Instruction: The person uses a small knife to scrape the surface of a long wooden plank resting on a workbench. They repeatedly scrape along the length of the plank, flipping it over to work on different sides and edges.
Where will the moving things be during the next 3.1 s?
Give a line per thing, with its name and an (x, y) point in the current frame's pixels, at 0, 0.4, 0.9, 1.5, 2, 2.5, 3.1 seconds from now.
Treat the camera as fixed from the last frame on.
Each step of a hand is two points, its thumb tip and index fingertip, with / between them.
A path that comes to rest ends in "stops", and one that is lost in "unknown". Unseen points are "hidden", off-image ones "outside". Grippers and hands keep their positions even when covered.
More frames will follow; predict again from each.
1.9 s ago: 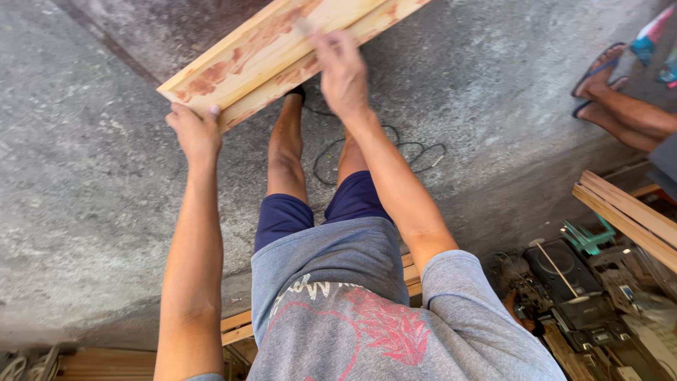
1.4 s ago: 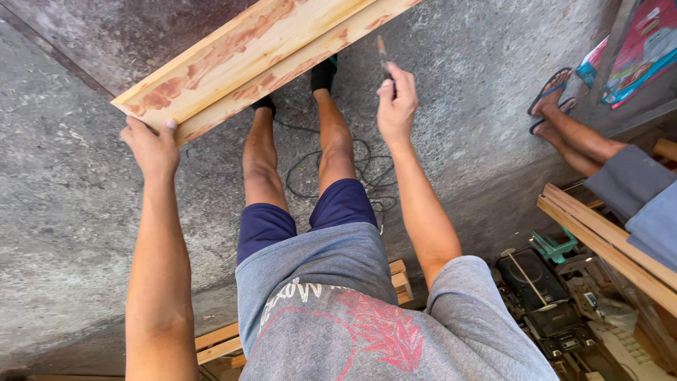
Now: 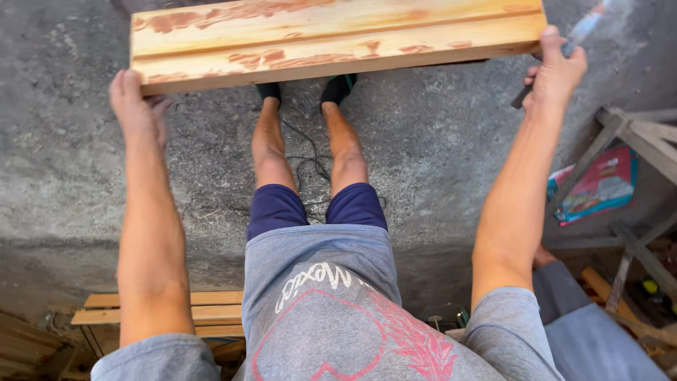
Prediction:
long wooden plank: (338, 37) (317, 9) outside outside outside (285, 47) (273, 48)
small knife: (564, 53) (574, 10) outside (445, 148) (424, 168) (352, 240) (402, 201)
left hand: (131, 74)/(131, 70) (106, 37)/(127, 40) outside (150, 8)/outside (194, 65)/(170, 27) (221, 72)/(208, 29) (222, 70)/(205, 25)
right hand: (553, 26)/(553, 39) outside/(556, 6) outside (435, 126)/(432, 143) (402, 166)/(406, 172) (341, 221)/(340, 223) (395, 192)/(396, 194)

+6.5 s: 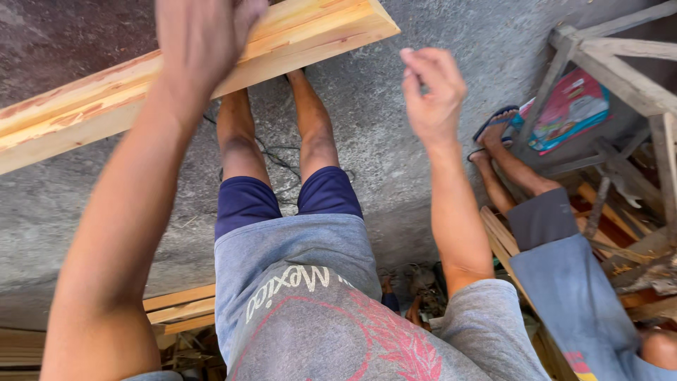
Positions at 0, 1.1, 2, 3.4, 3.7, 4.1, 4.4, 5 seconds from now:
long wooden plank: hidden (240, 50) (242, 57) (256, 46) (263, 47) (265, 46) stops
small knife: hidden (393, 43) (379, 51) (438, 35) (428, 37) (420, 38) (435, 41) (431, 41)
right hand: (410, 70)/(407, 51) (387, 68)/(391, 43) (395, 67)/(396, 43) (439, 54)/(444, 28) (428, 53)/(433, 29) (424, 54)/(428, 30) (429, 57)/(436, 31) (430, 59)/(436, 35)

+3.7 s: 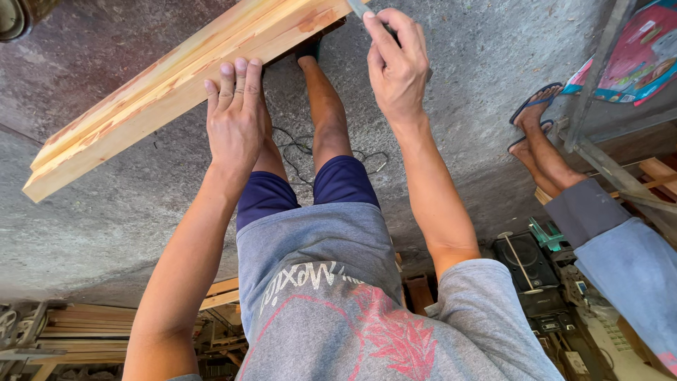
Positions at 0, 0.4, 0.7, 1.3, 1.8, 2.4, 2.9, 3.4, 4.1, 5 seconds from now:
long wooden plank: (212, 68) (213, 67) (215, 66) (217, 64) (218, 60) (217, 60) (217, 60) (209, 64) (193, 72) (128, 124)
small knife: (371, 21) (364, 23) (384, 23) (379, 24) (378, 23) (375, 37) (364, 33) (340, 32) (387, 26) (231, 102)
left hand: (250, 98)/(251, 59) (250, 97)/(249, 58) (251, 96)/(250, 58) (251, 96)/(251, 57) (253, 95)/(252, 57) (252, 96)/(252, 58) (252, 96)/(252, 57) (250, 97)/(248, 59) (254, 97)/(247, 60) (227, 119)/(201, 86)
right hand: (379, 38)/(370, 12) (376, 40)/(367, 14) (384, 41)/(378, 13) (386, 43)/(380, 17) (375, 53)/(376, 25) (367, 50)/(365, 22) (368, 45)/(366, 18) (356, 53)/(350, 26) (371, 34)/(362, 3) (251, 109)/(222, 97)

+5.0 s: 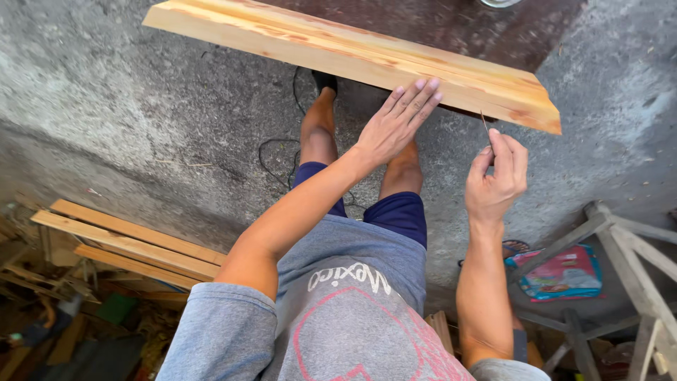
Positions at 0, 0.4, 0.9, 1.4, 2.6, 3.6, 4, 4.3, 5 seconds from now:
long wooden plank: (365, 58) (339, 59) (339, 59) (335, 51) (368, 38) (331, 32) (319, 33) (322, 35) (329, 34)
small knife: (489, 133) (381, 102) (270, 84) (277, 104) (446, 86) outside outside outside outside
left hand: (413, 119)/(438, 89) (299, 92)/(282, 54) (205, 55)/(169, 24) (206, 45)/(198, 24) (211, 19)/(215, 13) (230, 4)/(241, 20) (207, 2)/(227, 20) (209, 3)/(230, 22) (216, 4)/(235, 21)
right hand: (491, 148)/(494, 128) (390, 117)/(383, 98) (281, 95)/(268, 78) (282, 110)/(278, 97) (428, 89)/(436, 74) outside outside outside outside

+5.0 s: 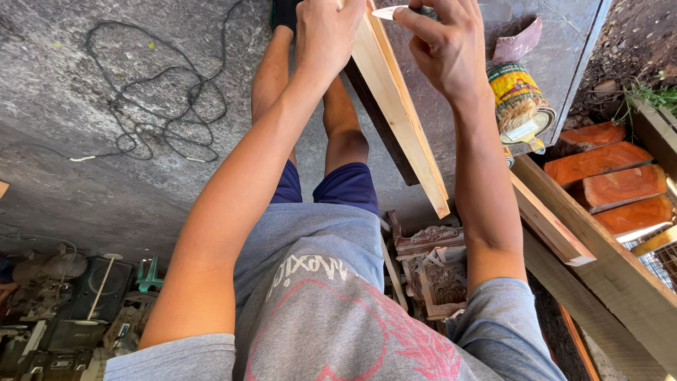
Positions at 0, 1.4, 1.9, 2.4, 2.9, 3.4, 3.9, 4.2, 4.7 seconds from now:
long wooden plank: (391, 87) (394, 90) (395, 89) (396, 96) (408, 118) (401, 125) (398, 115) (393, 120) (385, 119)
small knife: (400, 13) (392, 14) (418, 74) (437, 118) (452, 153) (414, 156) (365, 52) (343, 74) (406, 201)
left hand: outside/(347, 9) outside/(342, 20) (351, 2)/(334, 21) (346, 3)/(346, 4) (325, 24)/outside (314, 19)/outside (298, 5)/outside (304, 9)/outside (287, 2)/outside
right hand: (429, 36)/(403, 17) (430, 32)/(413, 21) (408, 26)/(401, 27) (462, 68)/(465, 66) (446, 158)/(453, 151) (405, 145)/(409, 141) (353, 43)/(364, 41) (347, 85)/(357, 85) (400, 191)/(401, 191)

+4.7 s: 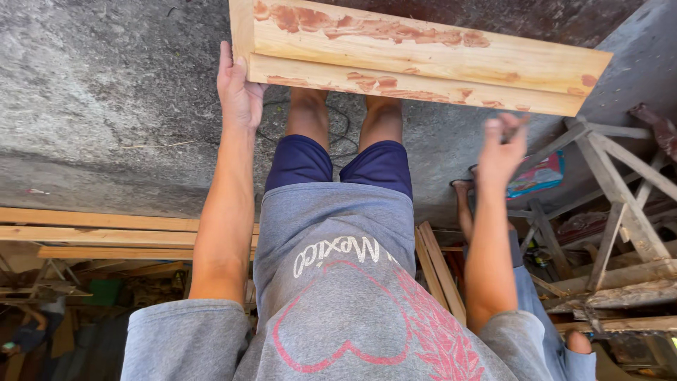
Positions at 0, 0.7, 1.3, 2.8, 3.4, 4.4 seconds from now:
long wooden plank: (413, 58) (427, 59) (418, 62) (393, 43) (385, 33) (429, 30)
small knife: (510, 129) (575, 143) (581, 135) (497, 144) (466, 146) (495, 127)
left hand: (235, 59)/(223, 43) (232, 38)/(216, 18) (211, 37)/(222, 28) outside outside (468, 52)/(476, 44)
right hand: (491, 122)/(498, 120) (604, 121)/(579, 112) (582, 112)/(577, 102) (492, 128)/(501, 129) (461, 142)/(463, 140) (493, 129)/(501, 122)

